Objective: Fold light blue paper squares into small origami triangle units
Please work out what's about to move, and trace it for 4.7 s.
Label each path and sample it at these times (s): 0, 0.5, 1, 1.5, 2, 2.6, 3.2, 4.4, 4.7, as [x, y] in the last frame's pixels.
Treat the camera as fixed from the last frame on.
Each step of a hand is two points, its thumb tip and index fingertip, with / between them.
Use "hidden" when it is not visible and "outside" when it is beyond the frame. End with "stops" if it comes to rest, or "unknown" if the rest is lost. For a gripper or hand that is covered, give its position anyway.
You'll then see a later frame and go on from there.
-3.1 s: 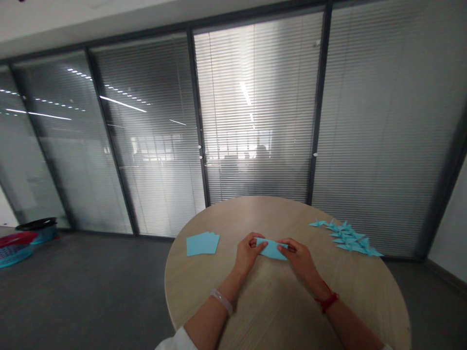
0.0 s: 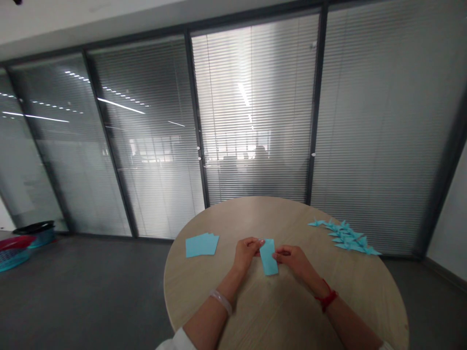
light blue paper square: [269, 257] [270, 253] [271, 251] [273, 248] [275, 245] [275, 242] [278, 240] [269, 247] [274, 249]
left hand: [265, 240]/[264, 246] [269, 246]/[265, 252] [271, 248]/[266, 256] [272, 249]/[268, 259] [272, 248]/[270, 258] [269, 248]/[267, 260] [261, 239]/[265, 247] [268, 247]/[265, 252] [271, 249]/[272, 256]
right hand: [273, 254]/[273, 257] [274, 253]/[273, 255] [276, 250]/[274, 252] [277, 247]/[277, 249] [279, 245]/[279, 247] [281, 242]/[280, 244] [283, 241]/[283, 244] [271, 256]/[270, 256] [276, 248]/[276, 249]

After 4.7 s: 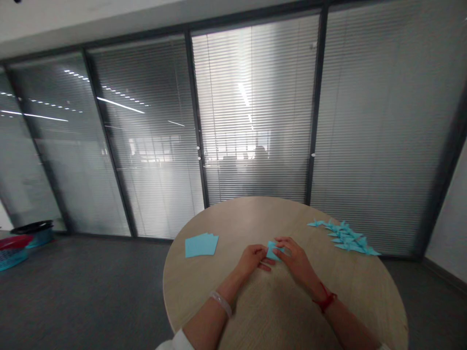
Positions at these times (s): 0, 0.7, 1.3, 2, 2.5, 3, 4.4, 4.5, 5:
left hand: [270, 249]/[271, 256] [277, 260]/[275, 259] [276, 260]/[274, 262] [269, 249]/[266, 249] [264, 243]/[265, 248] [266, 245]/[268, 251] [266, 244]/[267, 253] [266, 244]/[267, 252] [264, 246]/[266, 244]

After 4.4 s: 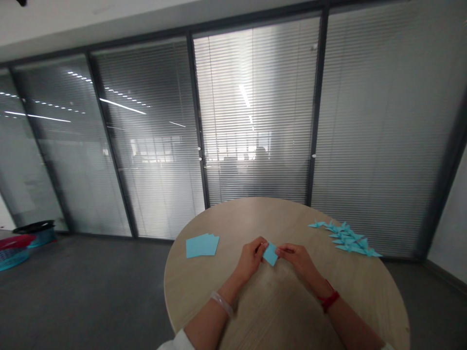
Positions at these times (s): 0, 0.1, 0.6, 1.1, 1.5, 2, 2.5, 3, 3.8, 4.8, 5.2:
left hand: [268, 244]/[268, 253] [267, 244]/[268, 253] [265, 246]/[267, 244] [272, 248]/[276, 248] [269, 245]/[274, 255] [272, 251]/[268, 260] [271, 250]/[273, 247] [272, 249]/[274, 247] [267, 245]/[269, 243] [271, 252]/[268, 245] [272, 251]/[272, 248]
right hand: [276, 251]/[276, 255] [276, 251]/[275, 255] [275, 251]/[274, 256] [273, 258]/[275, 261] [279, 245]/[279, 250] [278, 247]/[276, 253] [276, 249]/[278, 256] [277, 247]/[284, 255] [279, 249]/[277, 244] [283, 249]/[273, 244] [276, 249]/[274, 249]

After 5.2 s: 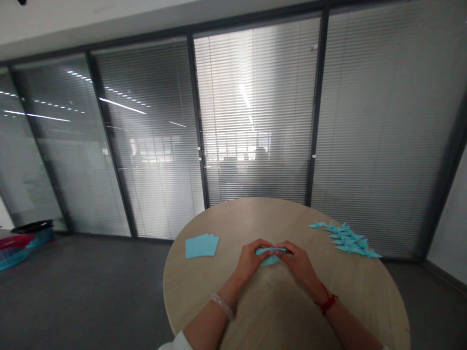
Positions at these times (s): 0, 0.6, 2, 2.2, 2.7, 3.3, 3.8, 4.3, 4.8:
light blue paper square: [270, 255] [271, 254] [278, 259] [278, 256] [281, 261] [280, 260] [277, 272] [281, 289] [291, 298]
left hand: [272, 252]/[272, 249] [270, 250]/[271, 249] [273, 259]/[270, 243] [271, 255]/[267, 241] [273, 260]/[271, 241] [273, 255]/[270, 244] [269, 251]/[265, 235] [278, 279]/[277, 252] [277, 281]/[274, 247]
right hand: [276, 250]/[274, 250] [276, 250]/[275, 252] [278, 249]/[277, 252] [280, 247]/[277, 251] [279, 248]/[277, 251] [280, 244]/[275, 243] [280, 246]/[279, 254] [279, 249]/[274, 257] [277, 252]/[277, 260]

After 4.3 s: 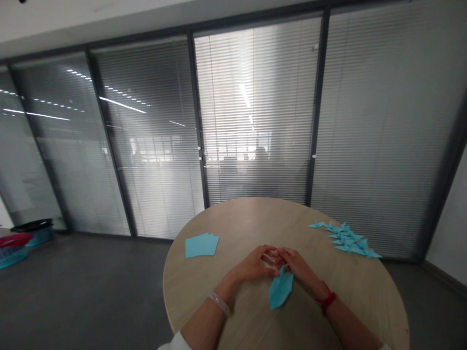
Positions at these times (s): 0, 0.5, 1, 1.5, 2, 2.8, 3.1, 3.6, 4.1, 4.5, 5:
light blue paper square: [281, 289] [291, 297] [289, 300] [275, 252] [272, 254] [268, 257] [266, 257] [261, 256] [261, 259] [261, 258] [266, 261]
left hand: [278, 279]/[277, 251] [276, 281]/[274, 247] [287, 288]/[291, 279] [266, 250]/[267, 251] [264, 246]/[262, 244] [262, 241]/[260, 253] [260, 240]/[261, 250] [256, 238]/[258, 247] [263, 241]/[262, 246] [263, 244]/[259, 248] [269, 248]/[262, 253]
right hand: [279, 249]/[274, 257] [277, 251]/[276, 260] [284, 244]/[283, 248] [285, 239]/[281, 247] [279, 251]/[277, 244] [277, 249]/[277, 244] [277, 249]/[272, 246] [273, 256]/[264, 251] [274, 259]/[264, 254] [271, 256]/[266, 248] [270, 257]/[270, 266]

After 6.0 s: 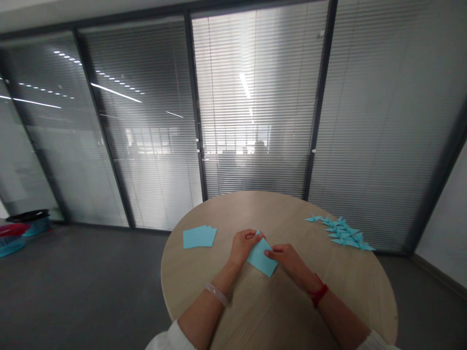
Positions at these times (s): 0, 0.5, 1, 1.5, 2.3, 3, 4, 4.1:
left hand: [264, 235]/[263, 238] [264, 235]/[264, 237] [260, 232]/[259, 238] [267, 241]/[259, 248] [268, 245]/[257, 250] [268, 244]/[255, 249] [268, 249]/[264, 244] [268, 248]/[263, 243]

